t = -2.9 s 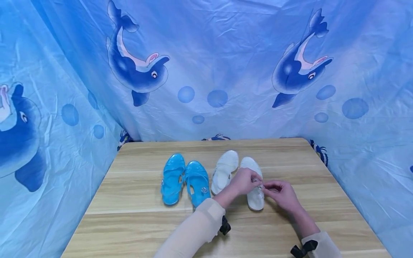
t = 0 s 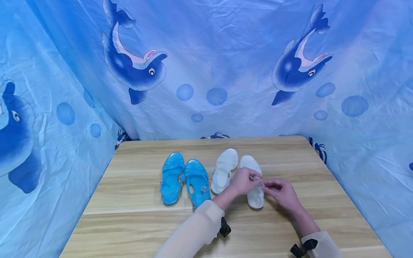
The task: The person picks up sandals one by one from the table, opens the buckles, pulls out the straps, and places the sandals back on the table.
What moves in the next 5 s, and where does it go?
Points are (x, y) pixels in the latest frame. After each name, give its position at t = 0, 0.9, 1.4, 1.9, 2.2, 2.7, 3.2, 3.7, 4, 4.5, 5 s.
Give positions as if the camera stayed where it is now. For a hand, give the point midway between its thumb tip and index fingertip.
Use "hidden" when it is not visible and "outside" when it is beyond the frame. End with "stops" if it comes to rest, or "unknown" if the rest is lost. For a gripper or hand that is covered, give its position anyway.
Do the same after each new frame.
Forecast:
left hand: (260, 180) (265, 179) (268, 183) (258, 184) (255, 184) (254, 185) (251, 184) (256, 184) stops
right hand: (260, 187) (277, 182) (287, 174) (270, 178) (260, 184) stops

